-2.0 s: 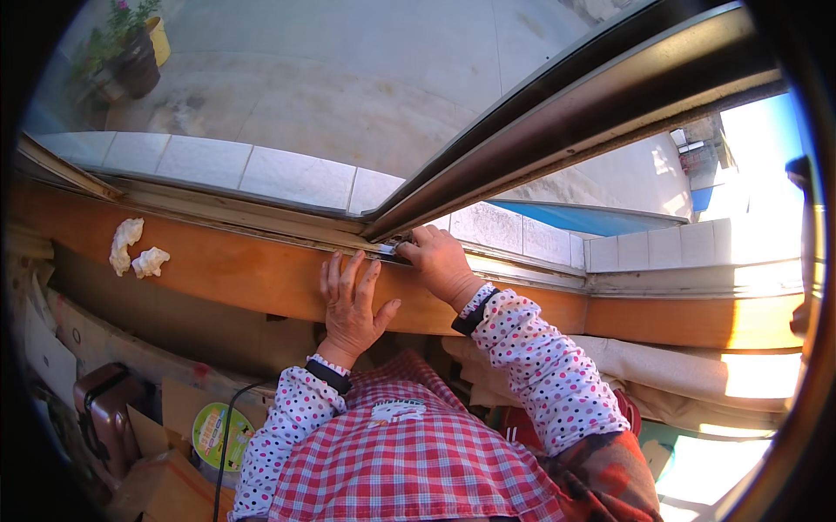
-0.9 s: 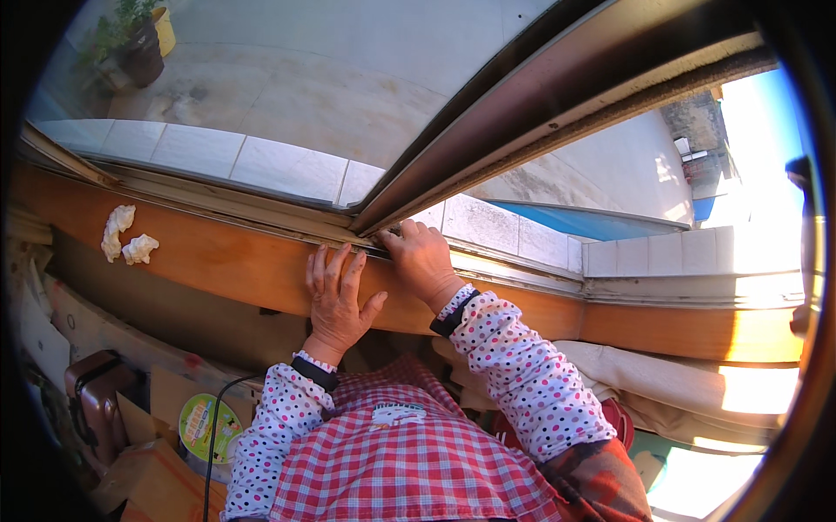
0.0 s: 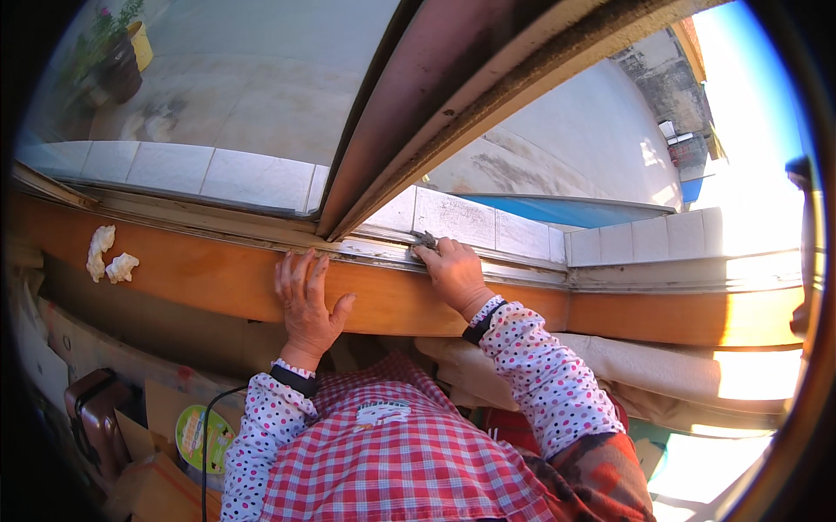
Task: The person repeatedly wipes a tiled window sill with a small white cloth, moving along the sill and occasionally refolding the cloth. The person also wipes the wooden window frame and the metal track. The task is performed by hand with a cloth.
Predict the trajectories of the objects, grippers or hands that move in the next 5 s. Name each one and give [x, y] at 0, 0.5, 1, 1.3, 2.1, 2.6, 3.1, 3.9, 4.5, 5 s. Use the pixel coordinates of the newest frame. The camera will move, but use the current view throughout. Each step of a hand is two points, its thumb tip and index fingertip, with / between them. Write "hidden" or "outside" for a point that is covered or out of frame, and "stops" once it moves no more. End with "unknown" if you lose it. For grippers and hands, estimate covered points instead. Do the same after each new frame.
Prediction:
soiled gray-brown wipe: [423, 244] [469, 254] [506, 262] [518, 263] [524, 265] [479, 256] [384, 237] [427, 248] [358, 241] [361, 233]
left hand: [352, 293]/[324, 257] [333, 289]/[311, 256] [319, 289]/[301, 254] [317, 288]/[301, 253] [317, 289]/[304, 254] [337, 291]/[313, 255] [347, 294]/[319, 257] [344, 293]/[315, 258] [344, 290]/[313, 257] [349, 292]/[321, 257]
right hand: [430, 263]/[418, 251] [475, 272]/[465, 261] [511, 279]/[502, 269] [523, 279]/[515, 271] [523, 276]/[524, 272] [478, 268]/[477, 265] [385, 254]/[382, 248] [437, 270]/[433, 266] [377, 257]/[365, 244] [369, 254]/[365, 246]

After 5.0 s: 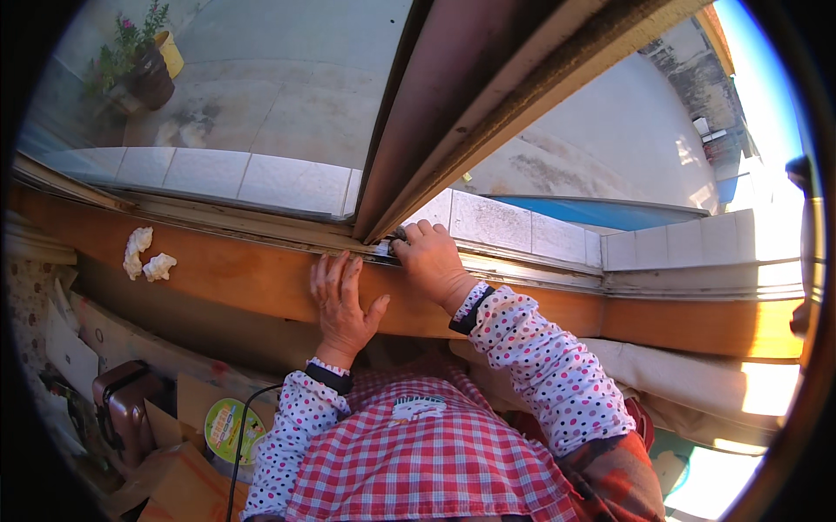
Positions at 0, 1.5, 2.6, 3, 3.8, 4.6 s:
soiled gray-brown wipe: [397, 236] [521, 243] [515, 235] [533, 233] [517, 231] [528, 222]
left hand: [384, 294]/[357, 259] [505, 239]/[500, 234] [504, 230]/[498, 223] [514, 252]/[520, 235] [490, 228]/[487, 229] [516, 225]/[520, 217]
right hand: [405, 257]/[402, 249] [540, 251]/[537, 246] [530, 243]/[526, 240] [546, 243]/[544, 236] [542, 235]/[539, 230] [543, 223]/[541, 216]

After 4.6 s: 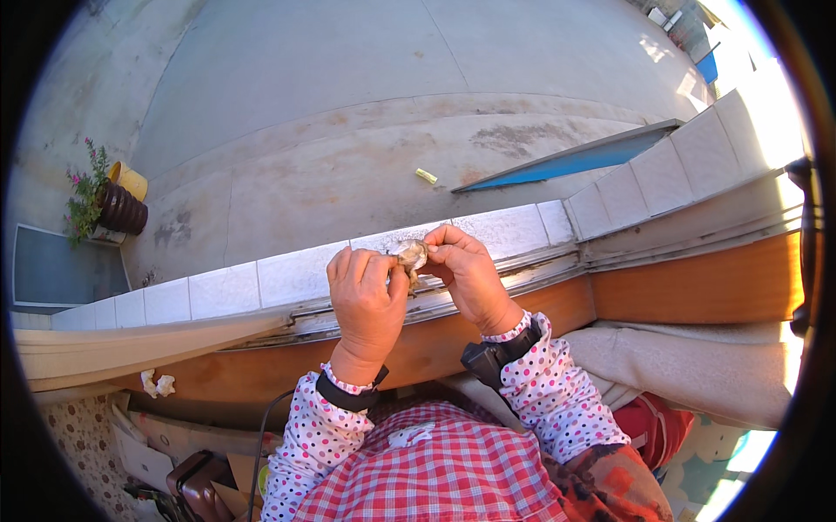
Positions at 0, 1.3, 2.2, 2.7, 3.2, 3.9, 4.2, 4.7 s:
soiled gray-brown wipe: [410, 257] [406, 285] [413, 291] [415, 302] [425, 304] [547, 256] [558, 259] [538, 261]
left hand: [395, 267]/[391, 259] [399, 308]/[396, 282] [403, 296]/[395, 277] [417, 312]/[403, 282] [408, 309]/[396, 286] [344, 337]/[341, 318] [310, 373]/[307, 361] [307, 370]/[295, 354]
right hand: [435, 247]/[427, 242] [428, 271]/[420, 258] [426, 292]/[422, 285] [425, 294]/[415, 283] [436, 288]/[417, 279] [547, 255]/[543, 248] [556, 262]/[561, 257] [532, 267]/[537, 263]

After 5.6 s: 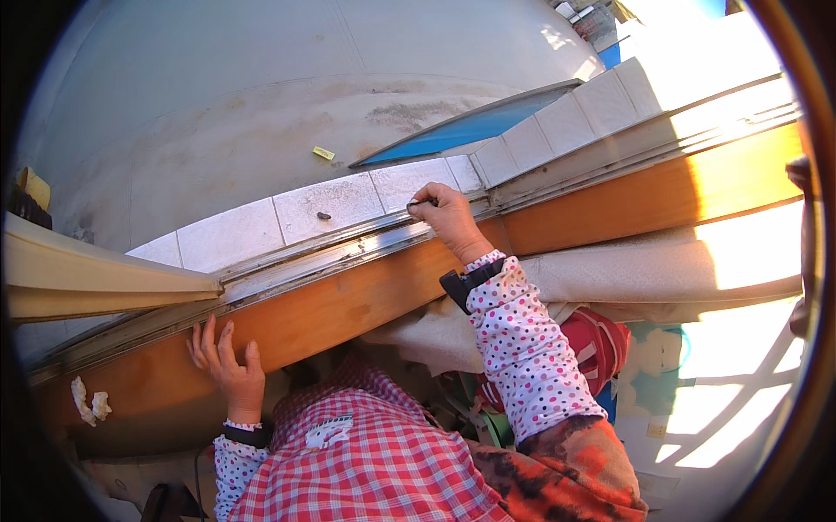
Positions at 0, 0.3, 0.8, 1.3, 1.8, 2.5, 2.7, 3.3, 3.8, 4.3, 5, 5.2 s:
soiled gray-brown wipe: [419, 205] [462, 211] [385, 237] [331, 251] [287, 260] [280, 262] [273, 265] [287, 249] [312, 193] [278, 226] [221, 134] [192, 205]
left hand: [245, 345]/[229, 325] [250, 343]/[227, 324] [257, 339]/[229, 320] [266, 338]/[238, 320] [264, 336]/[238, 317] [276, 332]/[250, 311] [285, 307]/[252, 283] [277, 287]/[239, 247] [316, 322]/[312, 303] [266, 354]/[261, 342] [233, 402]/[227, 394] [178, 423]/[170, 416]
right hand: [410, 213]/[412, 206] [468, 210]/[461, 207] [382, 236]/[373, 238] [330, 264]/[321, 258] [283, 272]/[276, 265] [277, 269]/[269, 263] [272, 271]/[267, 265] [265, 237]/[253, 227] [297, 173]/[291, 165] [258, 203]/[252, 202] [254, 98]/[252, 90] [259, 121]/[255, 112]

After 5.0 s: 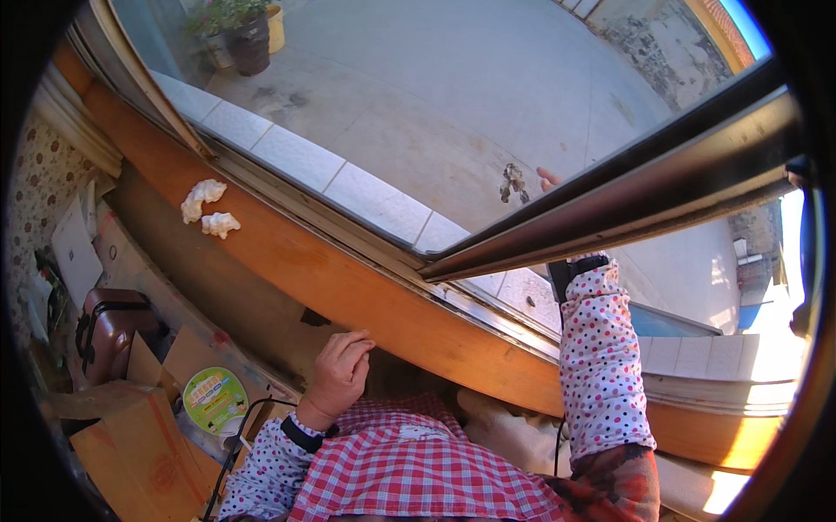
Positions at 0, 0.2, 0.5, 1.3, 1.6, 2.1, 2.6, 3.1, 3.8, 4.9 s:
soiled gray-brown wipe: [513, 184] [446, 202] hidden hidden hidden hidden hidden hidden hidden hidden
small crumpled white wipe: [219, 224] [219, 224] [227, 224] [347, 317] [363, 322] [373, 336] [393, 353] [388, 336] [225, 154] hidden
left hand: [360, 353]/[364, 344] [290, 317]/[291, 305] [222, 233]/[219, 216] [342, 328]/[341, 321] [346, 321]/[352, 315] [358, 335]/[356, 321] [374, 347]/[375, 346] [374, 331]/[378, 331] [304, 351]/[311, 347] [350, 379]/[356, 376]
right hand: [558, 188]/[554, 178] [546, 204]/[542, 192] [537, 279]/[528, 277] [357, 324]/[365, 316] [381, 332]/[388, 328] [383, 352]/[391, 340] [412, 352]/[421, 349] [386, 349]/[388, 318] [238, 168]/[238, 163] [408, 268]/[412, 264]

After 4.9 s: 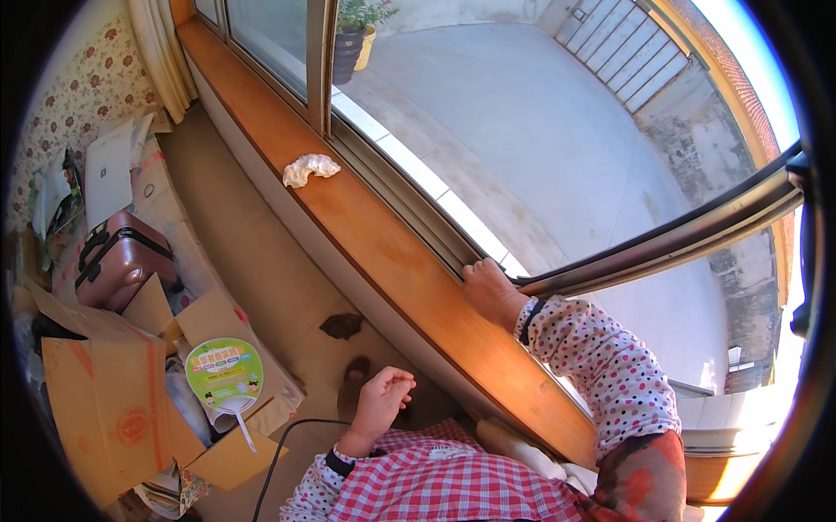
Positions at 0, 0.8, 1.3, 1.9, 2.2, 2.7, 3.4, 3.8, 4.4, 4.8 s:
small crumpled white wipe: hidden hidden hidden hidden [506, 322] [520, 336] [548, 367] [577, 395] [588, 408] [597, 422]
left hand: [406, 380]/[410, 379] [362, 353]/[367, 354] [399, 370]/[401, 369] [430, 383]/[433, 382] [421, 388]/[423, 387] [428, 384]/[429, 383] [427, 367]/[429, 368] [465, 341]/[469, 329] [490, 352]/[493, 322] [483, 352]/[488, 322]
right hand: [478, 294]/[482, 292] [369, 190]/[370, 184] [447, 283]/[452, 280] [476, 325]/[481, 321] [506, 336]/[508, 328] [518, 346]/[517, 338] [548, 379]/[548, 368] [580, 406]/[580, 400] [593, 415]/[592, 410] [599, 427]/[598, 423]

